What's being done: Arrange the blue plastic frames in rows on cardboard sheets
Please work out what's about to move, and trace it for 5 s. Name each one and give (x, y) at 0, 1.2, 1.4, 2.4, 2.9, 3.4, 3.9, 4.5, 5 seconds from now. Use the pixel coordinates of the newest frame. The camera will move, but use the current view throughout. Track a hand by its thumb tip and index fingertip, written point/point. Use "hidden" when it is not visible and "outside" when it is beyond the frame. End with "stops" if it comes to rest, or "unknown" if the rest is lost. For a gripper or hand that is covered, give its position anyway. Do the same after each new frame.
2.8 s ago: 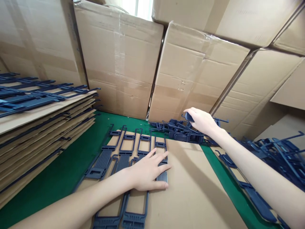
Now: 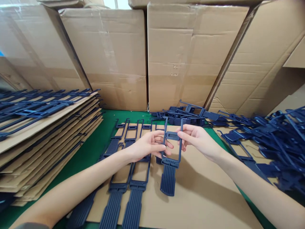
blue plastic frame with ribbed paddle: (171, 157) (170, 191) (166, 194) (167, 190) (164, 188) (164, 188) (164, 187) stops
left hand: (170, 148)/(173, 138) (142, 169)/(157, 145) (147, 167)/(156, 141) (148, 167)/(154, 140) (148, 165)/(155, 141) (128, 139)/(128, 126) (131, 138)/(131, 127) (158, 166)/(167, 146) (159, 168)/(168, 152)
right hand: (179, 133)/(177, 133) (171, 167)/(168, 168) (168, 171)/(162, 167) (167, 168)/(164, 165) (166, 165)/(163, 164) (162, 172)/(158, 160) (162, 171)/(158, 159) (186, 123)/(183, 121) (190, 118)/(190, 118)

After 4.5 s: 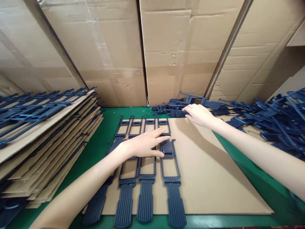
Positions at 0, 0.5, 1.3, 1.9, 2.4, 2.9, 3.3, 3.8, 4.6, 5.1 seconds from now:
blue plastic frame with ribbed paddle: hidden (187, 110) (183, 144) (180, 145) (180, 145) (180, 145) (183, 144) (179, 141) (183, 144) (180, 138)
blue plastic frame with ribbed paddle: hidden hidden (204, 125) (204, 122) (211, 108) (205, 114) hidden hidden hidden hidden
right hand: (187, 114)/(185, 112) (191, 109)/(191, 108) (207, 133)/(198, 133) (208, 124)/(201, 121) (219, 106)/(214, 106) (203, 112)/(206, 116) (181, 125)/(185, 128) (185, 132)/(181, 130) (183, 131)/(179, 130) (185, 126)/(181, 125)

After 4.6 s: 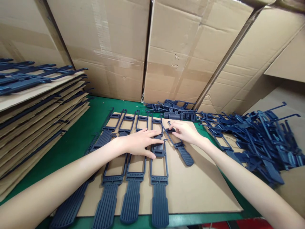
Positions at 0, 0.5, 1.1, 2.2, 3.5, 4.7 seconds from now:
blue plastic frame with ribbed paddle: (178, 143) (175, 138) (171, 134) stops
blue plastic frame with ribbed paddle: hidden hidden hidden hidden (199, 102) (176, 134)
right hand: (174, 132)/(170, 131) (177, 127)/(174, 126) (174, 125)/(170, 124) (172, 122)/(169, 121) (196, 99)/(191, 98) (180, 131)/(173, 129)

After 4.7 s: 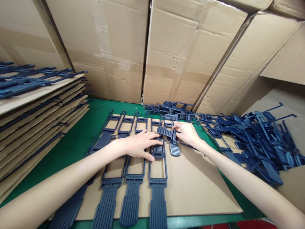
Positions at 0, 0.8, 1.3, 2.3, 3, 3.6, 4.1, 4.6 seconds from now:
blue plastic frame with ribbed paddle: (175, 135) (191, 120) (194, 153) (196, 155) (189, 153) (188, 181) (187, 182) (185, 182)
right hand: (180, 133)/(172, 130) (190, 118)/(185, 119) (192, 142)/(188, 143) (193, 141)/(188, 142) (193, 142)/(191, 140) (184, 162)/(179, 160) (182, 162)/(176, 160) (181, 162)/(175, 161)

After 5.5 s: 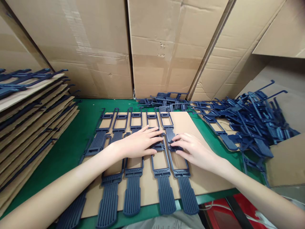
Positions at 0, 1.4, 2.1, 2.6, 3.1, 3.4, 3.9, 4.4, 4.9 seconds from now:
left hand: (156, 153)/(165, 141) (157, 157)/(163, 142) (157, 154)/(164, 132) (148, 140)/(151, 139) (146, 135)/(150, 138) (148, 136)/(148, 139) (156, 145)/(158, 137) (165, 167)/(173, 144) (164, 165)/(173, 145)
right hand: (177, 150)/(171, 147) (171, 166)/(163, 163) (170, 164)/(162, 160) (170, 165)/(162, 158) (169, 164)/(162, 156) (169, 165)/(161, 156) (166, 169)/(160, 156) (189, 103)/(184, 98) (179, 106)/(178, 104)

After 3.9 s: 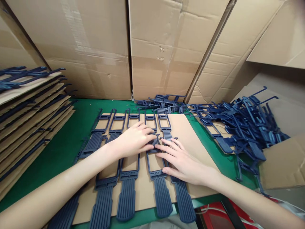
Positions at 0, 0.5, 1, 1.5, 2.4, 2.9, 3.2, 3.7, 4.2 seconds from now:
blue plastic frame with ribbed paddle: hidden hidden (175, 104) (175, 103) (154, 130) (165, 126) (185, 126) (186, 127) (184, 130)
left hand: (154, 147)/(156, 139) (162, 170)/(170, 147) (161, 168)/(171, 148) unknown
right hand: (163, 172)/(157, 158) (186, 107)/(182, 101) (177, 108)/(176, 106) (179, 103)/(178, 103) (162, 122)/(157, 123) (172, 118)/(171, 117) (185, 107)/(183, 105) (180, 111)/(182, 105) (177, 118)/(176, 113)

